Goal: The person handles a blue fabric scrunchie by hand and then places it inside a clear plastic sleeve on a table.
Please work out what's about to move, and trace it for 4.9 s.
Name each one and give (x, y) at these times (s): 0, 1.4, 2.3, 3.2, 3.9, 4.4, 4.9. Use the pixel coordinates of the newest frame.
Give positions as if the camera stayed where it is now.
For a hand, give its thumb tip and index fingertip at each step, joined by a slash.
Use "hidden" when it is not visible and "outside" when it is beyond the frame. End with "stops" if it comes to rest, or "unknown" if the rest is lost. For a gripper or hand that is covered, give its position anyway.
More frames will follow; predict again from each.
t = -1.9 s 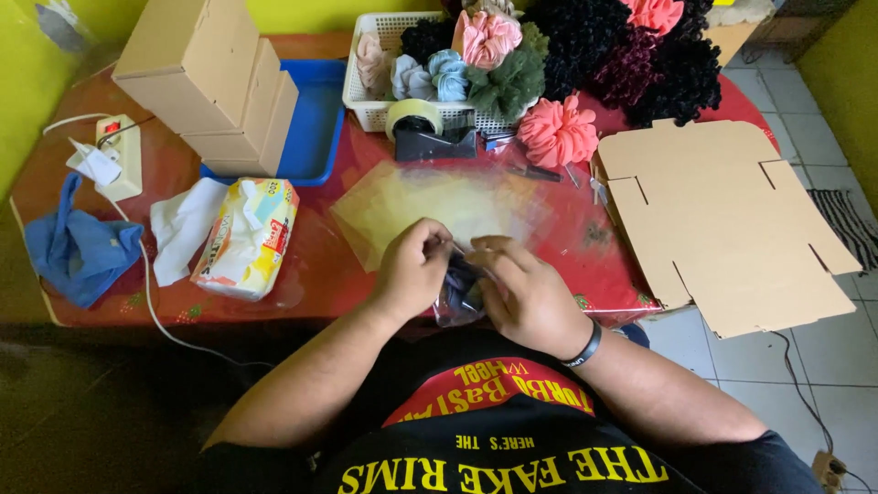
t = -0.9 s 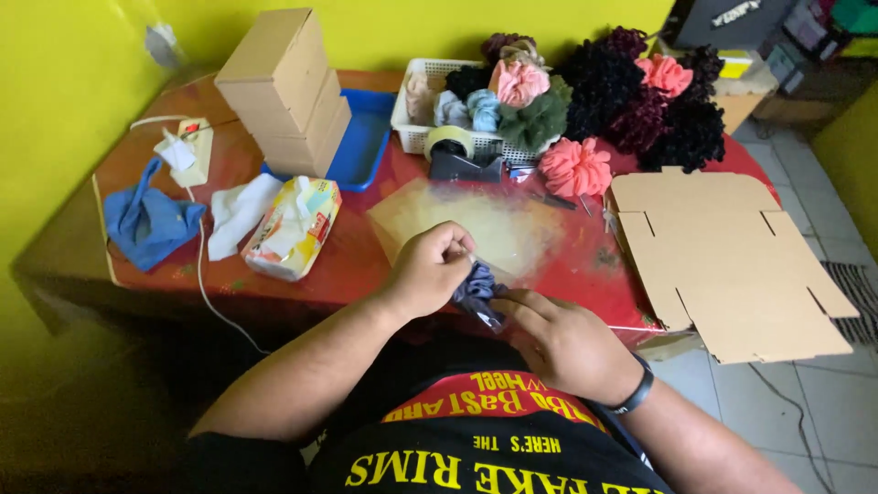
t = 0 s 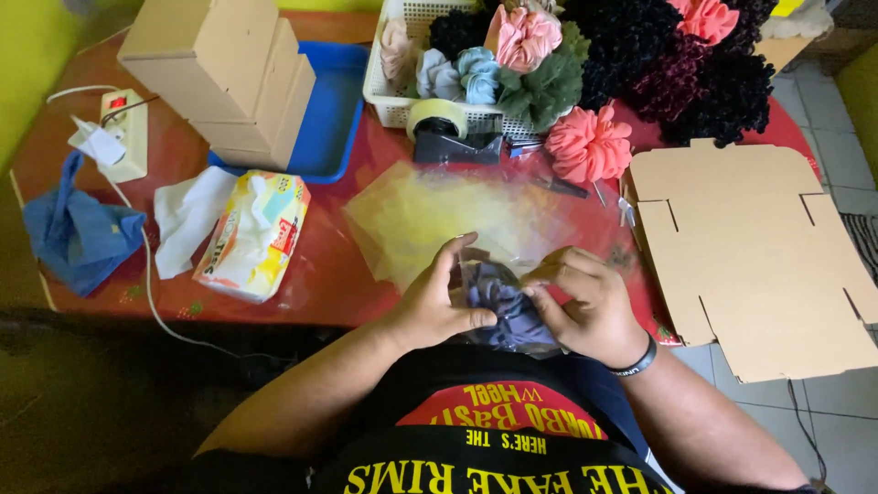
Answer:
blue scrunchie in clear plastic sleeve: (503, 307) (484, 289) (487, 293) (494, 292) (491, 285) stops
left hand: (499, 324)/(474, 235) (467, 246)/(464, 247) (477, 252)/(478, 246) (476, 250)/(475, 243) (461, 235)/(470, 233) (458, 234)/(465, 227) (451, 234)/(458, 240)
right hand: (528, 282)/(527, 285) (508, 254)/(509, 236) (499, 256)/(501, 242) (502, 249)/(505, 238) (524, 238)/(524, 236) stops

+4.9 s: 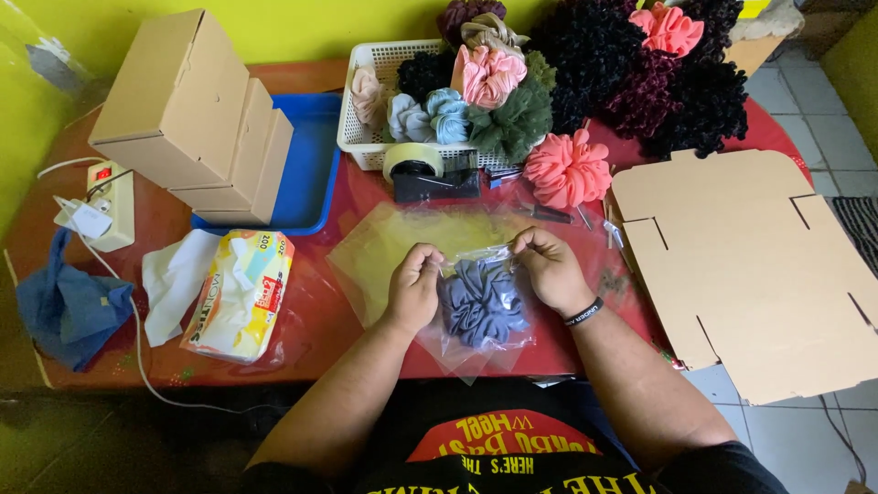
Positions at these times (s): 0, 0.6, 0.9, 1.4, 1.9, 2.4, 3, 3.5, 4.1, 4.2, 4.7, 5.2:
blue scrunchie in clear plastic sleeve: (483, 299) (483, 297) (479, 305) (486, 323) (480, 337) (476, 347) (471, 335) stops
left hand: (432, 255)/(439, 260) (443, 264)/(441, 249) (438, 271)/(442, 263) (433, 288)/(435, 270) (469, 297)/(455, 313) (468, 305)/(456, 316) (460, 296)/(457, 309) stops
right hand: (514, 249)/(511, 248) (508, 256)/(510, 240) (508, 262)/(502, 253) (503, 269)/(496, 271) (496, 280)/(492, 289) (502, 199)/(496, 187) (462, 179)/(465, 164) (463, 163)/(463, 161) (451, 166)/(455, 163) (459, 163)/(459, 161) (452, 141)/(455, 141) (459, 149)/(464, 138)

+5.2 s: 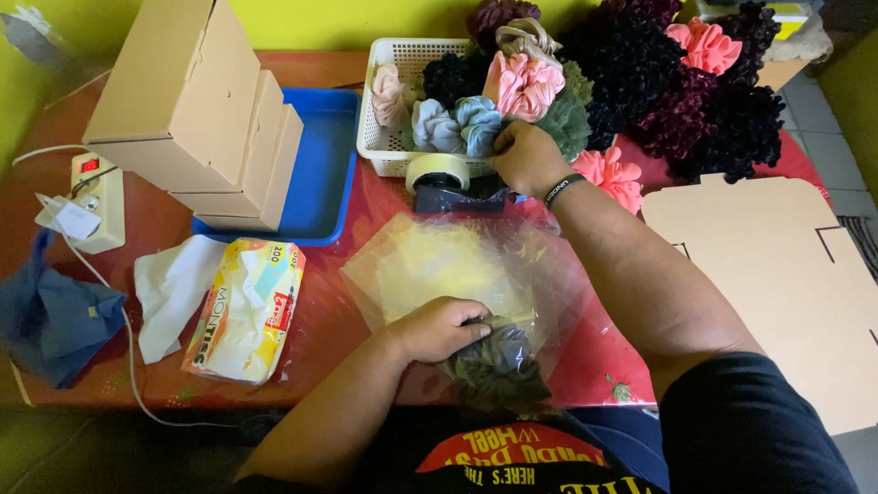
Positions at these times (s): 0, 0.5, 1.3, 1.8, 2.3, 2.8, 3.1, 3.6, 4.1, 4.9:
strip of clear adhesive tape: (480, 161) (483, 158) (488, 157) (494, 157) (503, 159) stops
right hand: (490, 163)/(495, 151) (499, 158)/(502, 150) (505, 163)/(512, 150) (515, 163)/(520, 146) (514, 169)/(524, 154) (518, 173)/(529, 154) (518, 171)/(528, 153) (521, 168)/(524, 154) (513, 160)/(527, 150) (519, 174)/(529, 156)

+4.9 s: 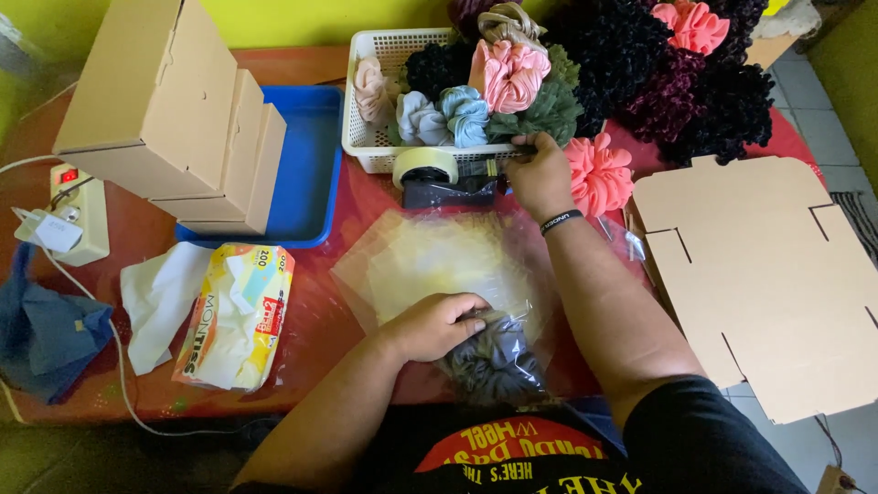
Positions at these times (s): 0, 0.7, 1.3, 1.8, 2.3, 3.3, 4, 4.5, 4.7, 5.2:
blue scrunchie in clear plastic sleeve: (492, 357) (493, 357) (496, 356) (498, 359) (512, 375) (529, 406) (526, 402) (528, 407) (531, 413) (530, 415)
strip of clear adhesive tape: (497, 152) (498, 153) (499, 155) (537, 152) (548, 265) (531, 350) (541, 347) (526, 359) (526, 369) hidden
left hand: (484, 321)/(490, 317) (484, 322)/(489, 315) (489, 319)/(491, 315) (486, 322)/(490, 316) (494, 339)/(497, 330) (514, 368)/(505, 350) (506, 371)/(506, 353) (509, 370)/(508, 353) (514, 372)/(511, 355) (528, 369)/(512, 360)
right hand: (508, 165)/(517, 146) (501, 164)/(516, 141) (503, 172)/(516, 144) (549, 171)/(543, 135) (545, 284)/(543, 257) (535, 371)/(531, 337) (546, 365)/(544, 324) (532, 374)/(526, 342) (533, 380)/(514, 350) (530, 386)/(474, 349)

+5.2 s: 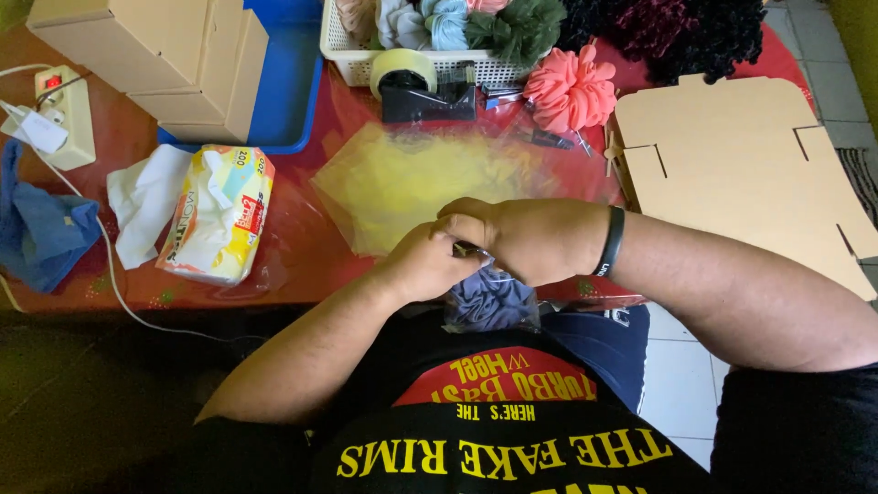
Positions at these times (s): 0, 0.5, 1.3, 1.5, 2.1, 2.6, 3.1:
strip of clear adhesive tape: hidden hidden (507, 253) (496, 253) (498, 257) (491, 262) (492, 265)
right hand: (489, 264)/(437, 228) (514, 259)/(414, 226) (501, 234)/(460, 187) (504, 264)/(480, 226) (491, 282)/(477, 253) (493, 272)/(493, 259) (495, 272)/(495, 267)

